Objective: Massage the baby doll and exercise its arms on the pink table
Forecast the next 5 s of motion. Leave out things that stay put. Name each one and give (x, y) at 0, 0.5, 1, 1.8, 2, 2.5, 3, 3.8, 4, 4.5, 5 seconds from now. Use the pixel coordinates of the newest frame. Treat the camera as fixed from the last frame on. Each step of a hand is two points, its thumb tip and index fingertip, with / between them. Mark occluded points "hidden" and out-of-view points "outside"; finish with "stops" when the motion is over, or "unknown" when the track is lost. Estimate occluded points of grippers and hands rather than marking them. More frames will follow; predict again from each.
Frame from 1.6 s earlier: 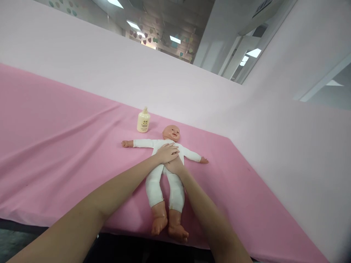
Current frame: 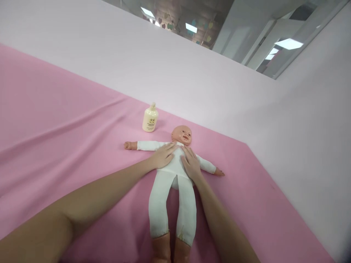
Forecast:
left hand: (172, 153)/(178, 146) (157, 144)/(156, 141) (185, 176)/(189, 179) (183, 170)/(186, 175) (180, 159)/(183, 164) (184, 166)/(191, 165) (183, 158)/(188, 161) (171, 148)/(169, 142) (167, 146)/(164, 143) (164, 146)/(161, 144) (164, 146)/(160, 144)
right hand: (182, 155)/(181, 145) (201, 159)/(199, 159) (178, 154)/(171, 148) (178, 153)/(173, 146) (182, 155)/(181, 145) (171, 167)/(164, 161) (171, 169)/(168, 173) (184, 153)/(187, 147) (190, 153)/(192, 150) (162, 179)/(157, 167) (144, 245)/(138, 228)

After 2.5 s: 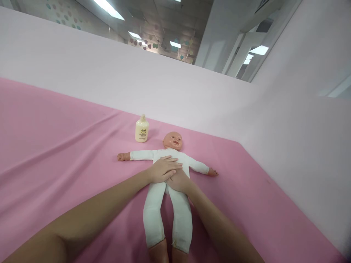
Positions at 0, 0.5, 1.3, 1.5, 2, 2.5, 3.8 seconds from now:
left hand: (175, 170)/(183, 168) (174, 163)/(181, 165) (164, 155)/(162, 149) (159, 153)/(157, 151) (157, 153)/(154, 152) (157, 153)/(154, 152) (187, 206)/(183, 197)
right hand: (164, 173)/(157, 168) (164, 174)/(162, 179) (176, 158)/(180, 152) (183, 157)/(185, 154) (154, 185)/(150, 175) (138, 252)/(133, 236) (187, 168)/(188, 162)

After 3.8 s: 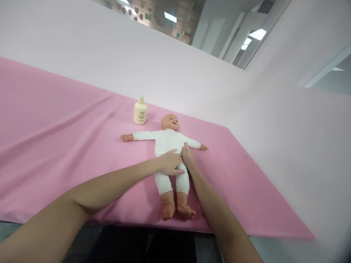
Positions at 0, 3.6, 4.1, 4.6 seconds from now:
right hand: (183, 146)/(184, 142) (194, 138)/(204, 137) unknown

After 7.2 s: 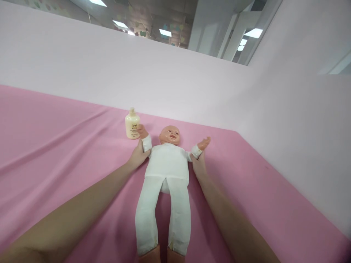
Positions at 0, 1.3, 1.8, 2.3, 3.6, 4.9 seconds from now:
left hand: (151, 149)/(148, 139) (152, 151)/(155, 139) (152, 148)/(144, 136) (154, 151)/(156, 138) (143, 139)/(140, 134) (151, 144)/(149, 143)
right hand: (190, 153)/(196, 142) (189, 156)/(188, 148) (194, 151)/(204, 145) (189, 154)/(188, 146) unknown

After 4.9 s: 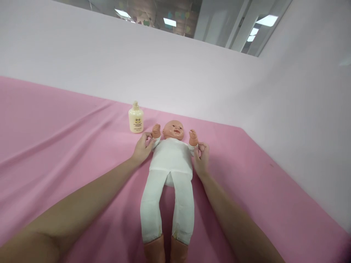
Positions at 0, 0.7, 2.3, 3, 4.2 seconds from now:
left hand: (155, 139)/(152, 137) (159, 143)/(157, 146) (161, 146)/(159, 141) (153, 140)/(143, 129) (153, 147)/(164, 136)
right hand: (196, 147)/(197, 143) (188, 152)/(187, 151) (187, 150)/(188, 147) (197, 147)/(209, 140) (193, 153)/(187, 143)

